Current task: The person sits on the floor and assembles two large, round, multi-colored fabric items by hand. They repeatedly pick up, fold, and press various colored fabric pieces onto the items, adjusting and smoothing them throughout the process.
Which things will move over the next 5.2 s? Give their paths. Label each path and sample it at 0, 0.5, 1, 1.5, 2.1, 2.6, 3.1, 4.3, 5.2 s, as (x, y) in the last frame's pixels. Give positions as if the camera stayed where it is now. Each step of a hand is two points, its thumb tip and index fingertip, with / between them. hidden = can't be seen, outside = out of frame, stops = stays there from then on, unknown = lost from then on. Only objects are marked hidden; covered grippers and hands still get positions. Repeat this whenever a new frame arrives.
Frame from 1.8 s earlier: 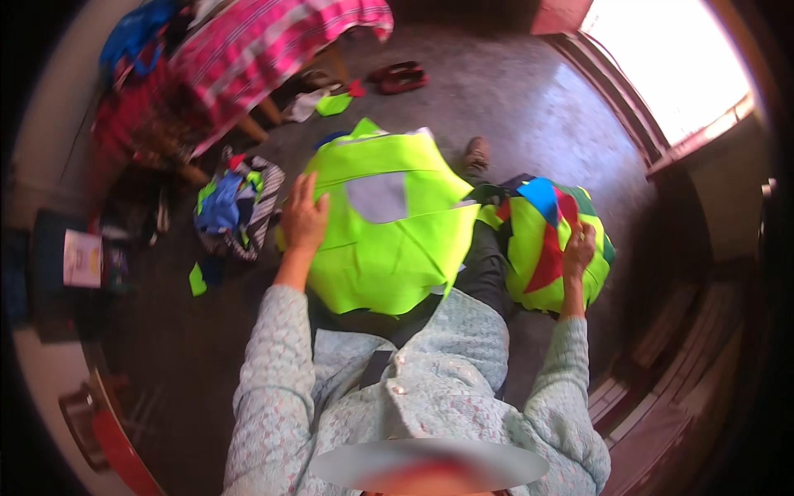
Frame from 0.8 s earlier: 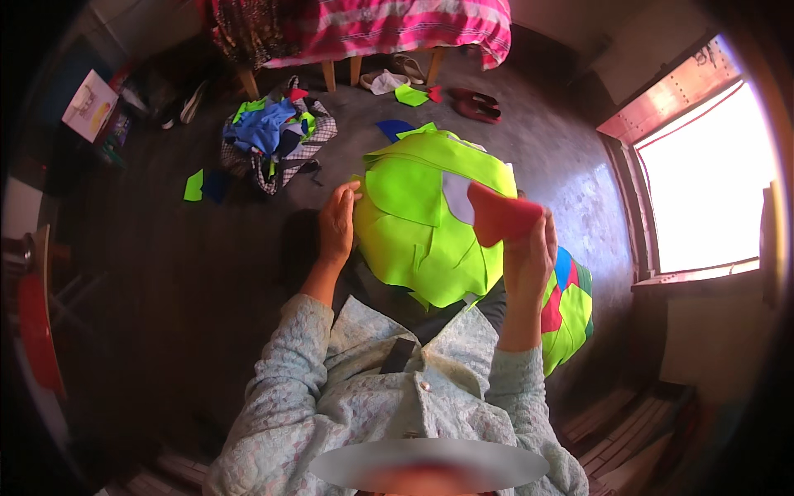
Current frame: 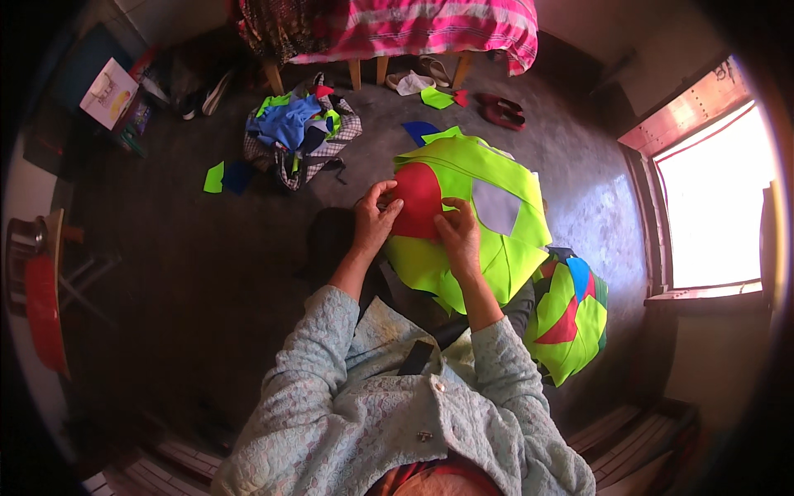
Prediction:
blue fabric piece: (578, 275) (578, 275) (578, 275) (575, 269) (591, 277) (537, 154) (449, 186) stops
left hand: (401, 202)/(395, 185) (387, 197)/(383, 174) (414, 213)/(416, 185) (409, 214)/(409, 186) (415, 214)/(418, 186) (429, 217)/(428, 189) (435, 221)/(429, 192) (446, 257)/(448, 224) (433, 258)/(437, 226)
right hand: (436, 217)/(443, 203) (487, 265)/(491, 258) (557, 310)/(561, 308) (564, 283)/(568, 282) (599, 277)/(598, 278) (563, 150)/(555, 149) (465, 212)/(462, 205) (524, 293)/(523, 288) (549, 312)/(549, 308)

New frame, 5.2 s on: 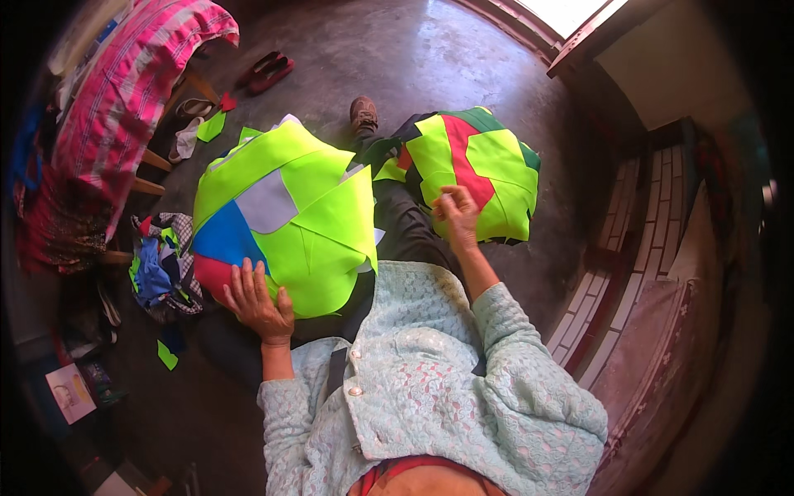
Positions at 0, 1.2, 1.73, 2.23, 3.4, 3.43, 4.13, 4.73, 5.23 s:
small neon green fabric piece: (499, 156) (501, 151) (346, 102) (296, 176) (297, 183) (297, 183) (297, 183) (297, 183) hidden
neon green fabric piece: (506, 202) (506, 202) (506, 202) (506, 202) (506, 202) (516, 194) (510, 192) (371, 135) (233, 228)
left hand: (279, 287)/(257, 263) (282, 286)/(260, 262) (291, 278)/(270, 256) (291, 278)/(270, 256) (279, 286)/(259, 261) (279, 286)/(258, 261) (278, 286)/(258, 261) (291, 278)/(270, 256) (293, 277)/(272, 255)
right hand: (443, 195)/(441, 190) (526, 134)/(519, 130) (356, 133)/(351, 116) (304, 217)/(296, 191) (464, 163)/(474, 141) (470, 168)/(482, 147) (529, 168)/(523, 165) (419, 96)/(401, 87) (260, 223)/(250, 205)

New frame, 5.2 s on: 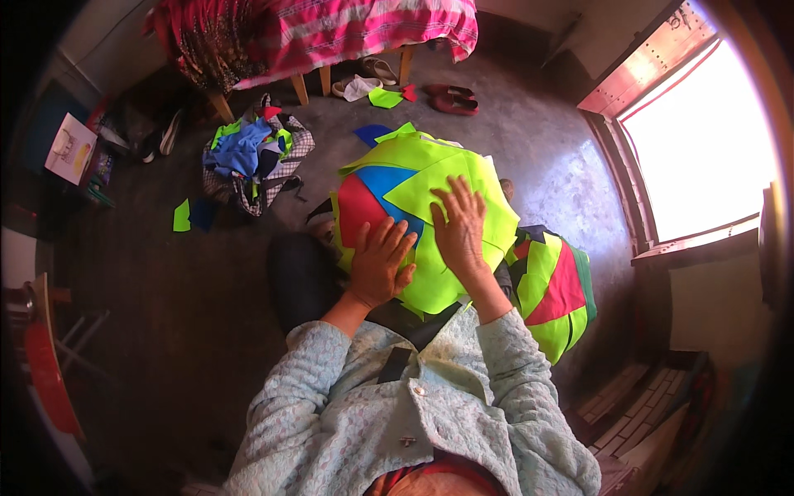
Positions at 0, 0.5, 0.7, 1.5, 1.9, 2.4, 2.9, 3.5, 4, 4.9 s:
large red fabric piece: (561, 288) (561, 288) (561, 288) (561, 288) (564, 286) (563, 285) (566, 282) (576, 285) (468, 330) (405, 262)
left hand: (413, 264)/(411, 236) (411, 265)/(405, 235) (419, 234)/(415, 206) (414, 222)/(407, 185) (414, 224)/(407, 187) (416, 222)/(408, 187) (416, 222)/(410, 187) (437, 227)/(425, 187) (447, 321)/(454, 298) (347, 233)/(351, 226)
right hand: (429, 208)/(433, 189) (415, 216)/(426, 183) (410, 214)/(422, 181) (506, 257)/(520, 242) (528, 303)/(545, 304) (540, 300)/(544, 304) (548, 290)/(553, 293) (611, 287)/(603, 281) (497, 294)/(492, 309) (450, 250)/(452, 239)

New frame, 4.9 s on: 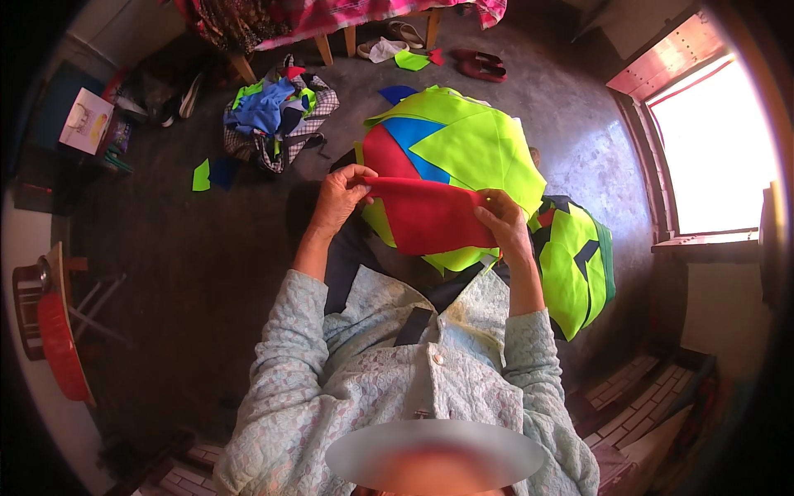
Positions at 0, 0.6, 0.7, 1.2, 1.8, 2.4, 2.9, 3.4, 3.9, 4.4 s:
large red fabric piece: (429, 216) (414, 241) (408, 229) (408, 201) (410, 198) (420, 212) (413, 217) stops
left hand: (371, 185)/(376, 179) (336, 191)/(341, 193) (342, 177)/(347, 178) (353, 149)/(364, 147) (377, 153)/(376, 137) (416, 191)/(407, 151) stops
right hand: (476, 208)/(478, 197) (477, 258)/(472, 241) (473, 235)/(468, 224) (471, 220)/(465, 214) (469, 218)/(464, 211) (506, 241)/(506, 238) (530, 277)/(564, 264) (532, 275)/(560, 260) (528, 269)/(558, 259) (528, 262)/(557, 255)

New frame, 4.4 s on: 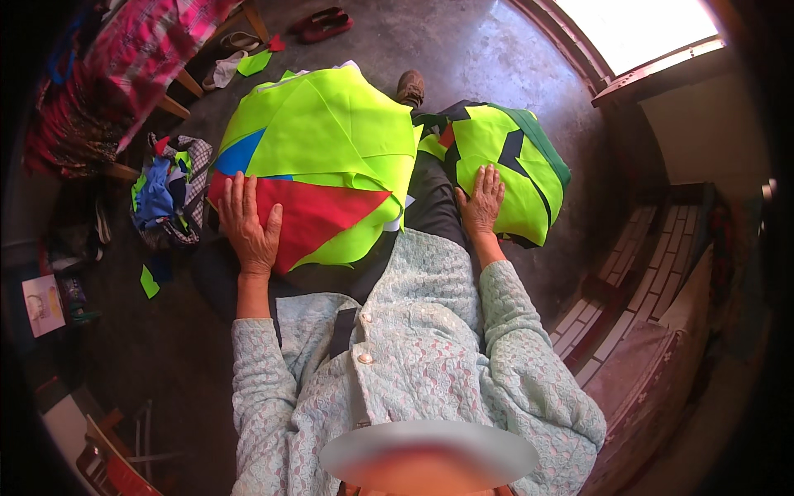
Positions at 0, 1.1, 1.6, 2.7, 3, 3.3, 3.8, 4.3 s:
broad neon green fabric piece: (511, 202) (511, 202) (514, 202) (487, 150) (276, 196) (289, 199) (290, 202) (303, 201)
right hand: (458, 189)/(484, 166) (459, 189)/(483, 166) (467, 190)/(482, 168) (519, 146)/(505, 132) (273, 237)/(272, 172) (357, 200)/(347, 164) (362, 192)/(374, 145) (334, 213)/(332, 170)

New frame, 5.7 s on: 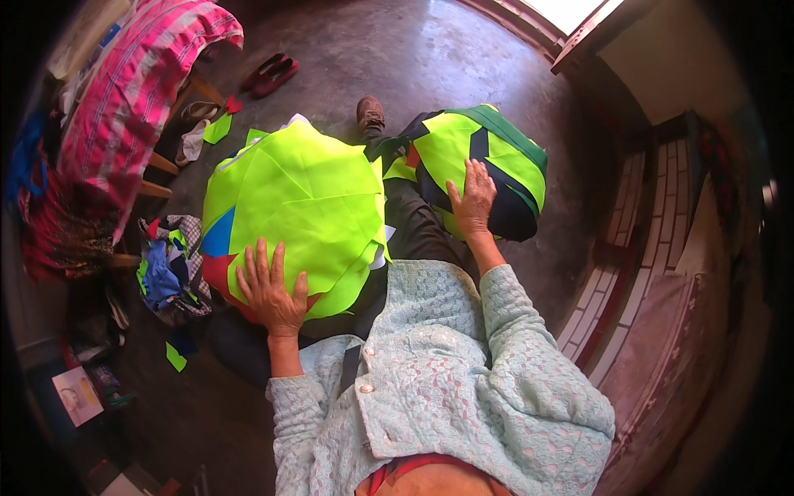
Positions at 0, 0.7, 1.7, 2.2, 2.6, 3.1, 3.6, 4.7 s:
pointed neon green fabric piece: (444, 155) (444, 154) (412, 159) (223, 236) (228, 247) (220, 242) (229, 232) (238, 208)
right hand: (448, 185)/(468, 161) (446, 192)/(455, 172) (436, 156)/(424, 154) (266, 249)/(250, 244) (266, 257)/(259, 245) (268, 250)/(257, 242) (285, 246)/(267, 236) (444, 213)/(447, 191)

